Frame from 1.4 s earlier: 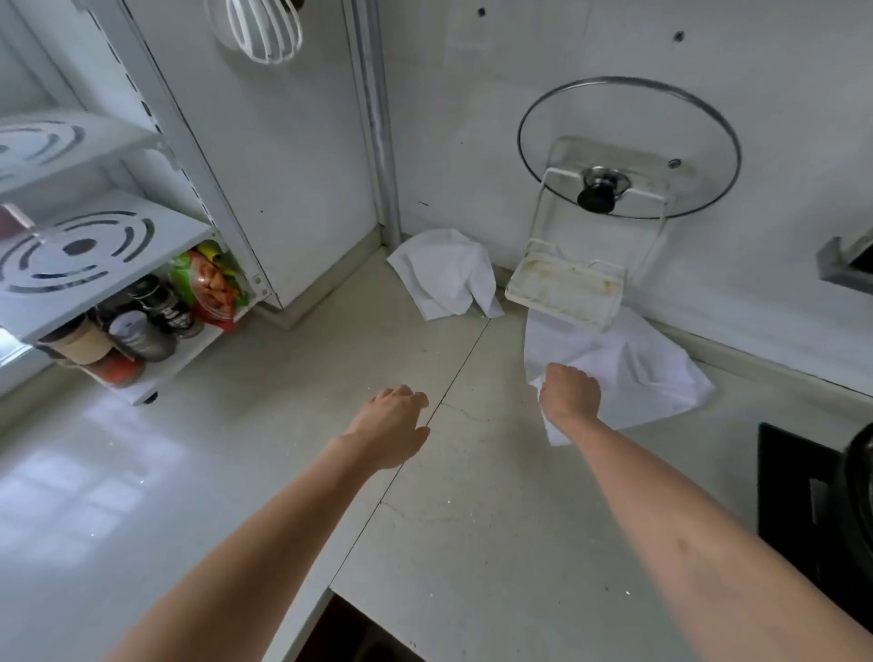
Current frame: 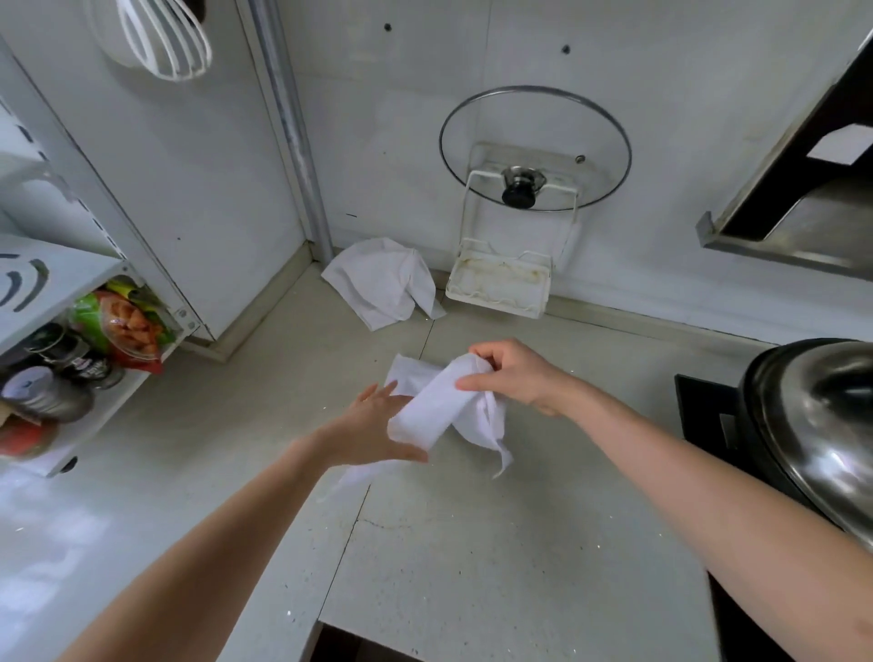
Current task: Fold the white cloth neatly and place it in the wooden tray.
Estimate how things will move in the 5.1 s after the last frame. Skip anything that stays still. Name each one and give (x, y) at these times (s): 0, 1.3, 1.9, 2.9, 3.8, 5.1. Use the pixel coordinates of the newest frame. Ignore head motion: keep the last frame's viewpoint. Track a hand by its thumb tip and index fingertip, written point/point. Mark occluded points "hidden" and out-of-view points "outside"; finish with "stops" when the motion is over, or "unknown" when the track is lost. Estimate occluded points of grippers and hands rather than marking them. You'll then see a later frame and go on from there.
white cloth: (443, 407) (421, 481) (420, 488) (418, 475) stops
left hand: (431, 450)/(421, 404) (354, 545)/(342, 525) (347, 440)/(342, 461) (331, 438)/(335, 430) (332, 431)/(332, 423) (423, 528)/(411, 428)
right hand: (457, 388)/(478, 382) (504, 503)/(498, 512) (487, 430)/(477, 437) (458, 410)/(457, 403) (411, 459)/(416, 432) (495, 455)/(503, 462)

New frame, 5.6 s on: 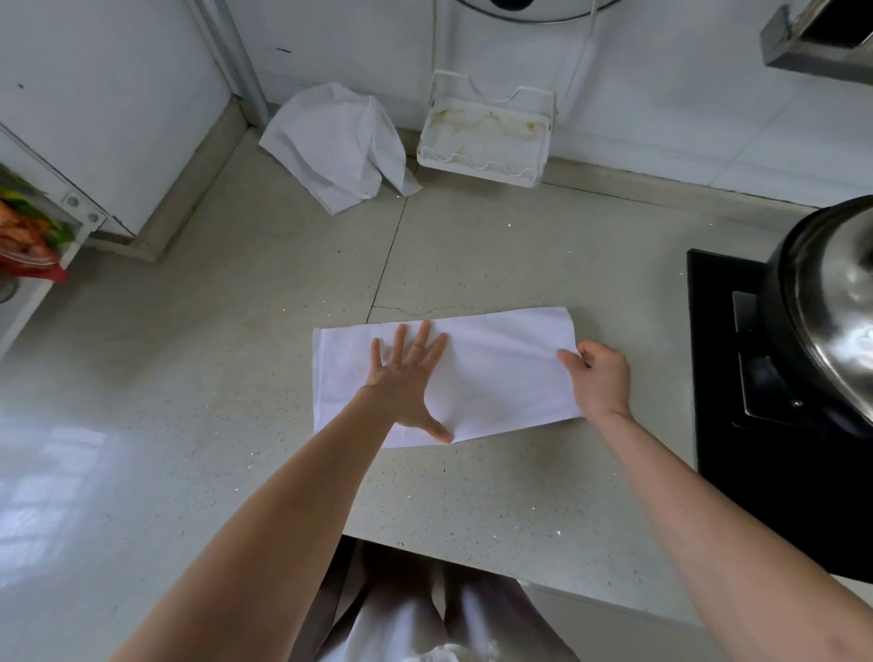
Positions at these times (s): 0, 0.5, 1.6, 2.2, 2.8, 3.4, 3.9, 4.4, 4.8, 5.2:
white cloth: (447, 378) (386, 379) (378, 384) (378, 385) (388, 383) (392, 399) (397, 388) stops
left hand: (451, 441)/(439, 331) (277, 349)/(328, 375) (311, 394)/(310, 373) (391, 421)/(366, 365) (401, 441)/(365, 361) (365, 451)/(379, 417) (332, 375)/(325, 387) (336, 367)/(324, 374) (335, 366)/(324, 381) (386, 388)/(380, 348)
right hand: (564, 354)/(588, 368) (385, 351)/(381, 332) (404, 407)/(389, 382) (407, 433)/(393, 385) (441, 346)/(412, 349) (432, 426)/(433, 438) (438, 366)/(456, 370) (445, 359)/(453, 361) (410, 378)/(412, 338) (395, 396)/(397, 350)

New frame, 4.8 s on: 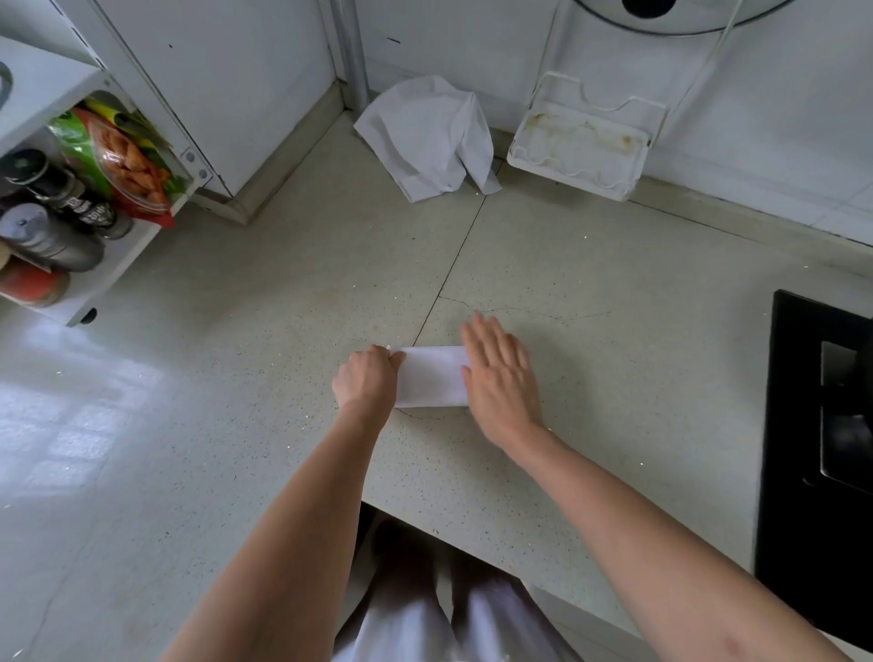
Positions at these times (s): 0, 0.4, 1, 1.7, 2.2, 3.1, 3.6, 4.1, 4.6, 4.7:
white cloth: (447, 377) (447, 377) (445, 382) (161, 611) hidden hidden hidden hidden hidden hidden
left hand: (393, 347)/(378, 360) (442, 375)/(440, 336) (393, 365)/(379, 347) outside unknown
right hand: (464, 370)/(472, 332) (448, 385)/(455, 341) (490, 363)/(498, 348) (192, 584)/(176, 567) unknown

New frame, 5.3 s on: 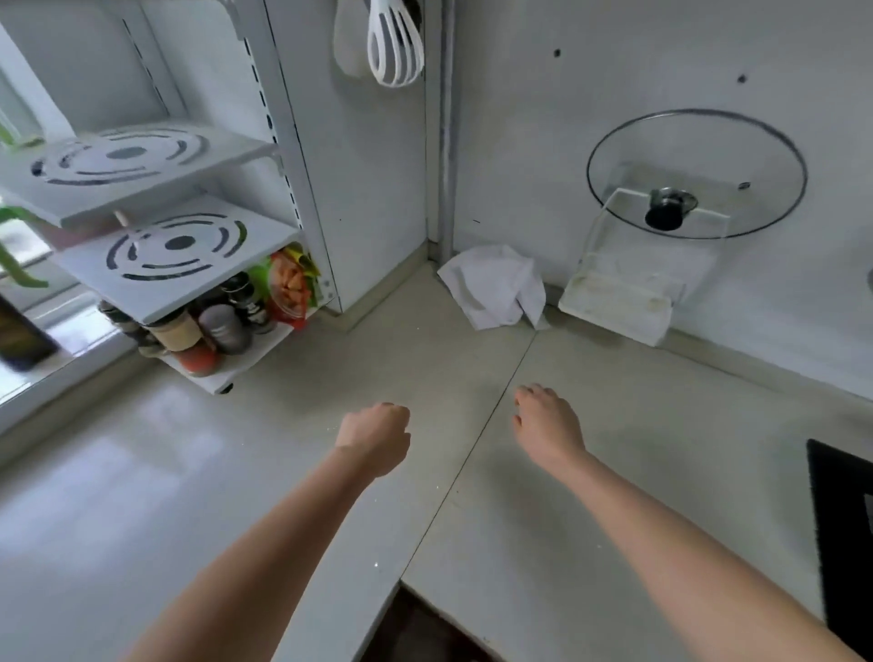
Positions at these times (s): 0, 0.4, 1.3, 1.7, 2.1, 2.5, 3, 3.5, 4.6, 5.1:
white cloth: (494, 285) (494, 276) (475, 312) (475, 429) (517, 386) (508, 463) (496, 332) (501, 474) (509, 492) (506, 489)
left hand: (399, 426)/(397, 423) (411, 387)/(405, 387) (478, 344)/(453, 246) (499, 343)/(477, 341) (494, 312)/(492, 329) (474, 349)/(442, 341) (394, 281)/(412, 286) (425, 523)/(427, 498) (431, 435)/(417, 446) (411, 427)/(404, 441)
right hand: (521, 404)/(518, 399) (512, 314)/(501, 293) (501, 303)/(491, 313) (562, 302)/(567, 321) (562, 279)/(617, 300) (578, 425)/(587, 425) (634, 312)/(634, 310) (590, 552)/(592, 555) (560, 451)/(554, 444) (559, 450)/(554, 440)

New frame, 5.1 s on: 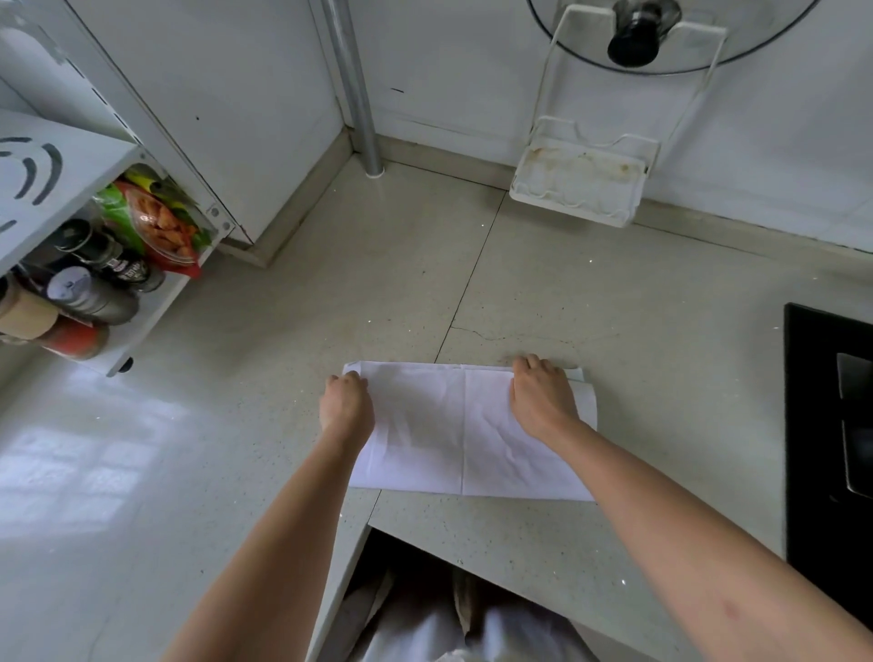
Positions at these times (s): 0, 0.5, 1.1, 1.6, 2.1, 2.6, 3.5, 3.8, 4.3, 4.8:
white cloth: (467, 430) (466, 428) (467, 429) (467, 427) (461, 426) (459, 427) (508, 410) (478, 388) (459, 391) (465, 395)
left hand: (355, 376)/(352, 390) (354, 376)/(345, 386) (355, 373)/(347, 384) (355, 367)/(348, 381) (427, 446)/(420, 403) (454, 478)/(441, 393) (538, 504)/(558, 425) (491, 433)/(499, 442) (432, 427)/(439, 433) (406, 401)/(403, 405)
right hand: (523, 376)/(518, 364) (524, 375)/(518, 360) (523, 370)/(517, 364) (452, 420)/(452, 391) (443, 456)/(453, 415) (556, 437)/(597, 419) (601, 455)/(595, 450) (527, 391)/(524, 377) (442, 331)/(456, 337) (432, 358)/(432, 355)

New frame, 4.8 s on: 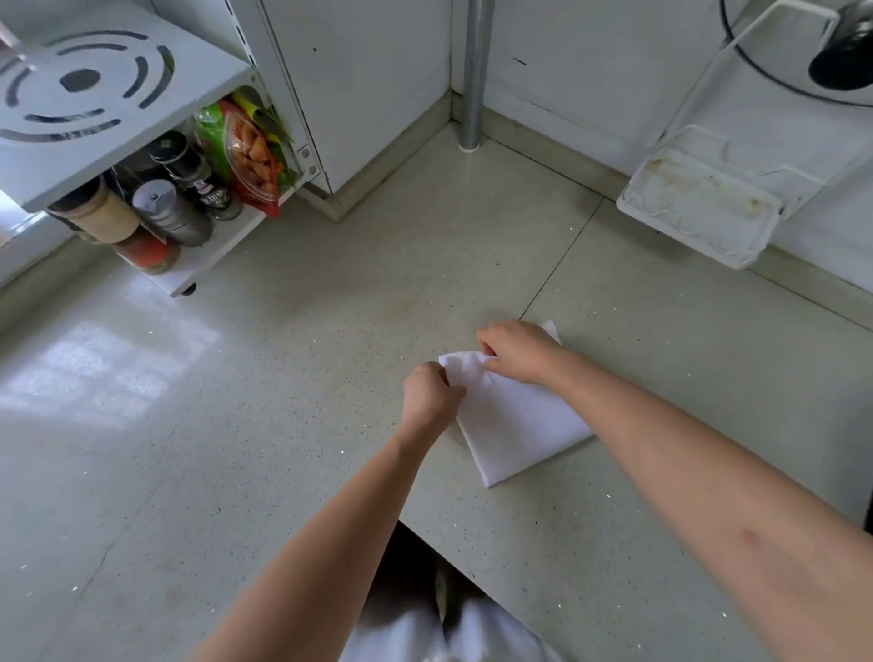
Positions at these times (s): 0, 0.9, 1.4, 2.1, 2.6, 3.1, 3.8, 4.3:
white cloth: (516, 404) (503, 434) (503, 431) (519, 415) (515, 411) (518, 416) (523, 406) (519, 398)
left hand: (453, 394)/(451, 398) (461, 365)/(460, 380) (455, 359)/(444, 370) (480, 413)/(477, 377) (478, 415)/(472, 370) (474, 478)/(499, 411) (468, 377)/(454, 401) (462, 364)/(453, 371)
right hand: (489, 356)/(490, 353) (489, 363)/(488, 354) (517, 364)/(526, 371) (540, 357)/(528, 347) (527, 448)/(539, 416) (559, 491)/(539, 438) (579, 413)/(581, 421) (585, 387)/(588, 389)

